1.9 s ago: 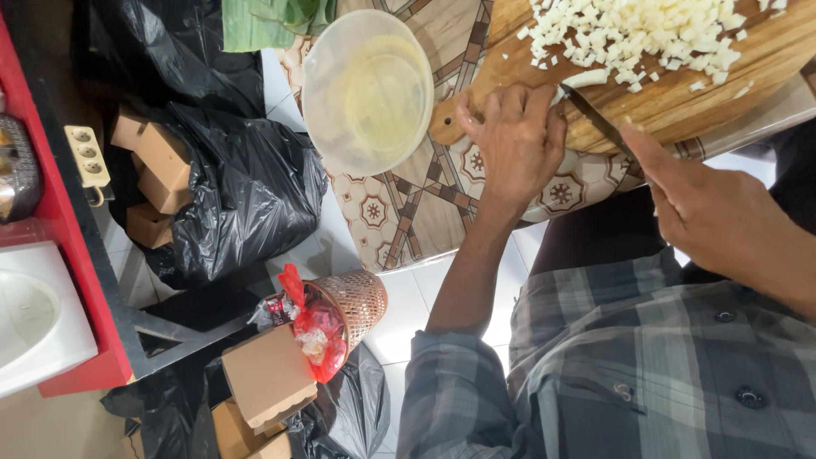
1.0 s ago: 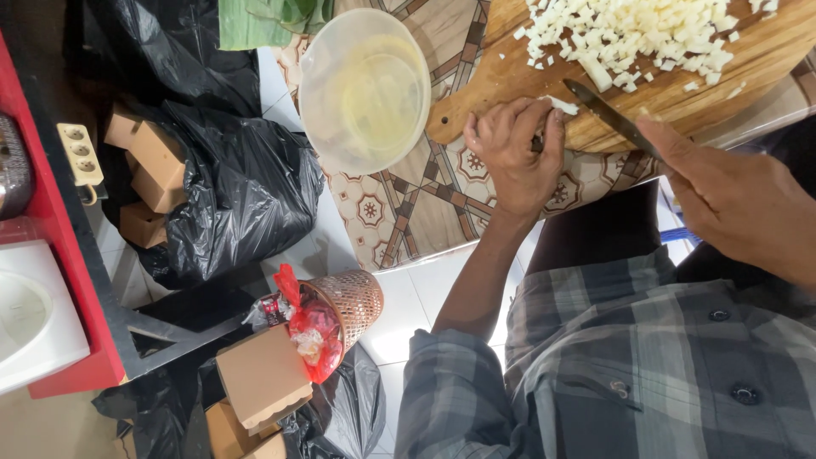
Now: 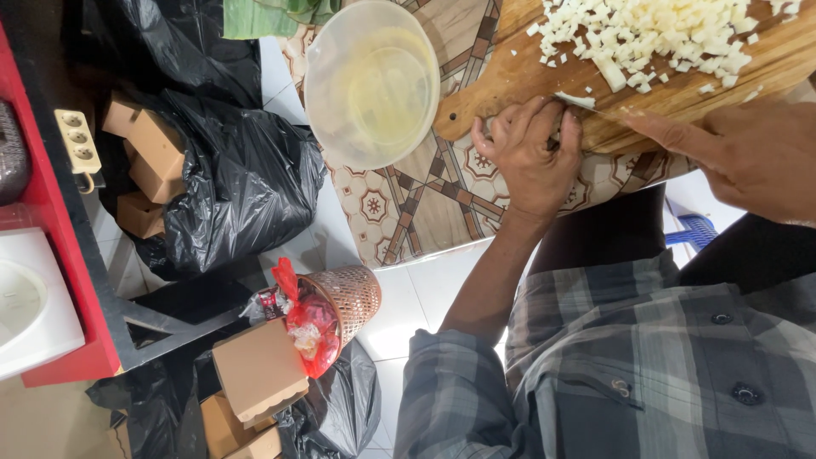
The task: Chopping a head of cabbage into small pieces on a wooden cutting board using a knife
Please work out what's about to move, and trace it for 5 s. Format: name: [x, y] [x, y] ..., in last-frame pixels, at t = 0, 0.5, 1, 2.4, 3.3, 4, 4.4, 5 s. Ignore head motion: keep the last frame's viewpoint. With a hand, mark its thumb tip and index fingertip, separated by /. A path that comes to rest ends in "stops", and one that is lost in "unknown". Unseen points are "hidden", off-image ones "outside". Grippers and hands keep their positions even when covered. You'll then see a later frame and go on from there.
kitchen knife: [597, 111] [602, 120] [662, 101] [624, 108] [623, 110] [606, 119] [606, 121] [616, 126]
left hand: [571, 115]/[562, 105] [564, 114]/[582, 75] [590, 96]/[581, 80] [584, 105]/[574, 81] [584, 109]/[572, 86] [569, 113]/[568, 98] [564, 116]/[564, 99] [582, 74]/[573, 63]
right hand: [703, 155]/[635, 112] [699, 158]/[641, 121] [738, 152]/[701, 102] [690, 178]/[669, 111] [688, 177]/[667, 110] [676, 178]/[653, 119] [670, 179]/[645, 120] [682, 192]/[661, 132]

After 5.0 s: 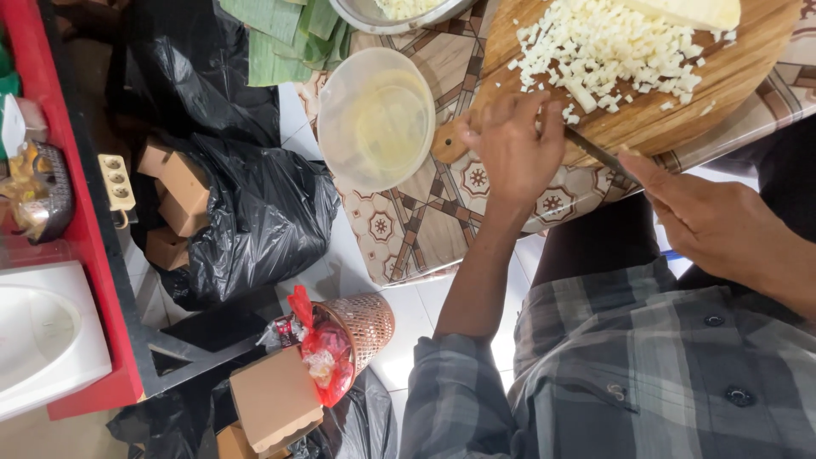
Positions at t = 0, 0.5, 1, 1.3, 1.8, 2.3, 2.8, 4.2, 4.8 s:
kitchen knife: [592, 149] [600, 158] [603, 120] [623, 116] [637, 126] [603, 152] [621, 122] [604, 125] [626, 129]
thick white cabbage strip: [580, 94] [568, 90] [555, 85] [586, 108] [577, 111] [576, 103] [570, 119] [572, 121] [590, 118]
left hand: [555, 105]/[548, 96] [579, 98]/[572, 123] [548, 95]/[546, 118] [566, 118]/[580, 95] [554, 117]/[558, 92] [565, 99]/[569, 104] [552, 129]/[553, 112] [573, 131]/[560, 98] [566, 131]/[575, 112]
right hand: [659, 206]/[631, 152] [657, 211]/[634, 159] [662, 163]/[629, 109] [680, 166]/[655, 109] [704, 178]/[678, 125] [672, 196]/[640, 148] [689, 170]/[661, 121] [722, 158]/[653, 119] [734, 156]/[673, 136]

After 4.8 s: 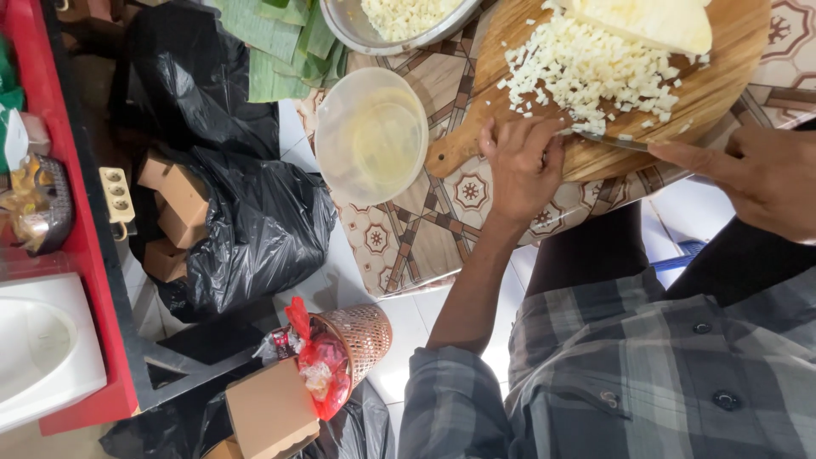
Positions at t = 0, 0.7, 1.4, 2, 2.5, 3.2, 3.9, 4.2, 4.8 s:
kitchen knife: [613, 142] [626, 143] [612, 142] [597, 146] [594, 140] [591, 144] [589, 146] [581, 156] [578, 158]
thick white cabbage strip: [578, 130] [562, 126] [571, 124] [564, 131] [560, 134] stops
left hand: [555, 143]/[563, 125] [546, 146]/[557, 117] [568, 135]/[563, 120] [569, 135]/[560, 124] [565, 143]/[556, 121] [558, 144]/[546, 133] [556, 146]/[549, 137] [555, 146]/[549, 139] [545, 147]/[543, 142]
right hand: [716, 166]/[657, 148] [713, 174]/[677, 141] [668, 204]/[654, 147] [660, 206]/[635, 150] [659, 196]/[631, 142] [656, 199]/[633, 146] [646, 196]/[626, 146] [643, 214]/[617, 160] [639, 216]/[616, 161]

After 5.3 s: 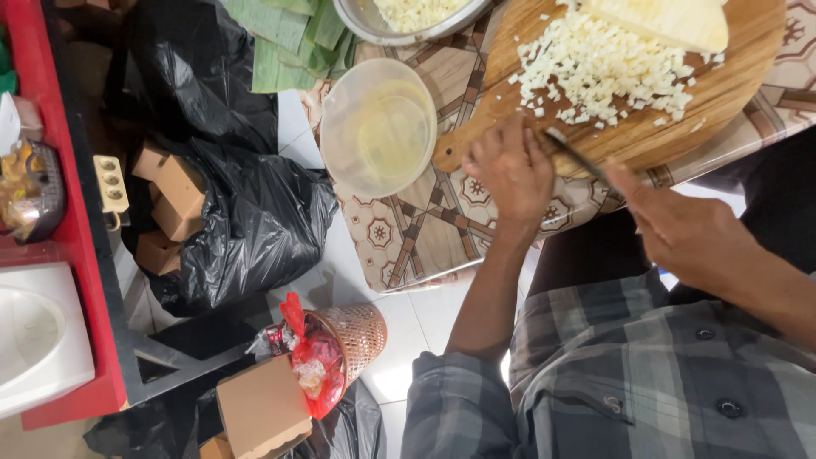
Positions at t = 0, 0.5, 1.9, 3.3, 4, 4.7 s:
kitchen knife: [579, 158] [616, 126] [638, 92] [621, 106] [756, 119] [625, 153]
pile of diced cabbage: [603, 68] [620, 66] [615, 76] stops
left hand: [535, 124]/[524, 110] [554, 97]/[557, 81] [656, 160]/[543, 83] [527, 123]/[525, 72] [499, 111]/[516, 62] [539, 123]/[541, 109]
right hand: [642, 215]/[618, 163] [674, 164]/[662, 117] [695, 139]/[715, 154] [679, 154]/[675, 127] [815, 181]/[783, 151] [688, 189]/[679, 171]

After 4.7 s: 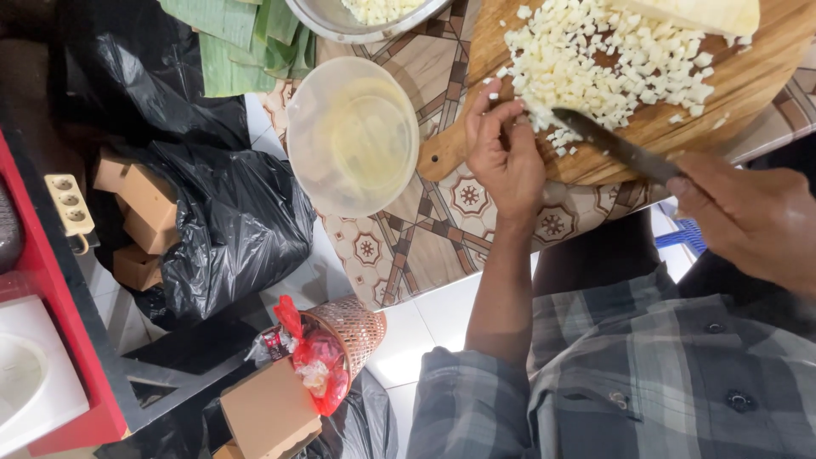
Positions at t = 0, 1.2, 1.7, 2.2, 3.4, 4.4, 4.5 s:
kitchen knife: [616, 145] [625, 117] [643, 129] [644, 143] [644, 142] [648, 137] [656, 123]
left hand: [523, 118]/[525, 103] [574, 148]/[576, 134] [571, 139]/[574, 122] [566, 155]/[588, 131] [577, 158]/[586, 111] [602, 145]/[581, 119] [578, 137]/[581, 119]
right hand: [684, 182]/[674, 163] [700, 140]/[704, 156] [737, 160]/[705, 130] [738, 149]/[701, 134] [743, 156]/[723, 135] [724, 183]/[704, 144] [729, 172]/[706, 145]

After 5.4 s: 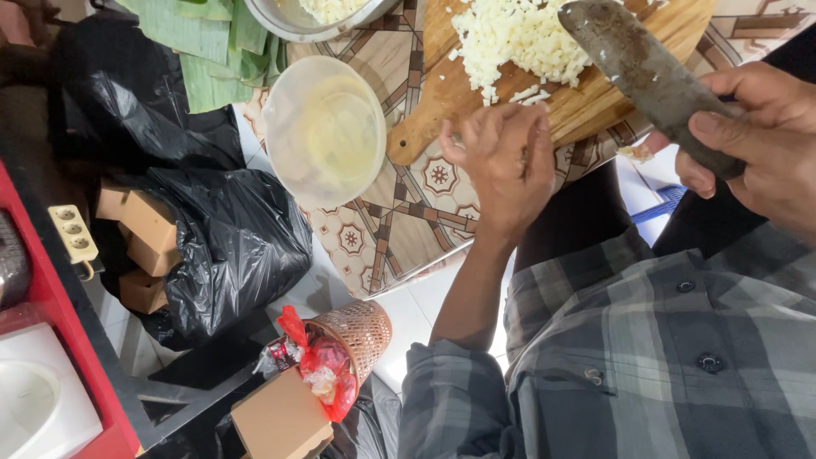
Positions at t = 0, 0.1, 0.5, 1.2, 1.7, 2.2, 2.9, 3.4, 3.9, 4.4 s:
kitchen knife: [637, 66] [629, 64] [620, 62] outside outside [602, 125] [564, 120] [564, 122] [557, 126] [574, 126]
short white cabbage piece: [529, 96] [529, 96] [529, 96] [529, 96] [529, 96] [538, 104] [533, 107] [526, 114] stops
small yellowish cabbage scrap: [631, 152] [623, 151] [616, 149] [630, 121] hidden hidden hidden hidden hidden hidden
left hand: [545, 117]/[546, 107] [573, 138]/[578, 126] [600, 161]/[600, 156] [613, 131]/[622, 123] [584, 120]/[589, 107] [534, 120]/[533, 92] [532, 118]/[528, 100] [529, 127]/[517, 103] [529, 126]/[509, 109] [510, 114]/[504, 107]
right hand: [703, 118]/[684, 95] [695, 116]/[670, 97] [680, 113]/[665, 82] [683, 108]/[706, 76] [731, 49]/[741, 23] [663, 184]/[644, 128] [636, 179]/[609, 128] [631, 176]/[608, 129] [630, 180]/[602, 133] [638, 180]/[614, 129]

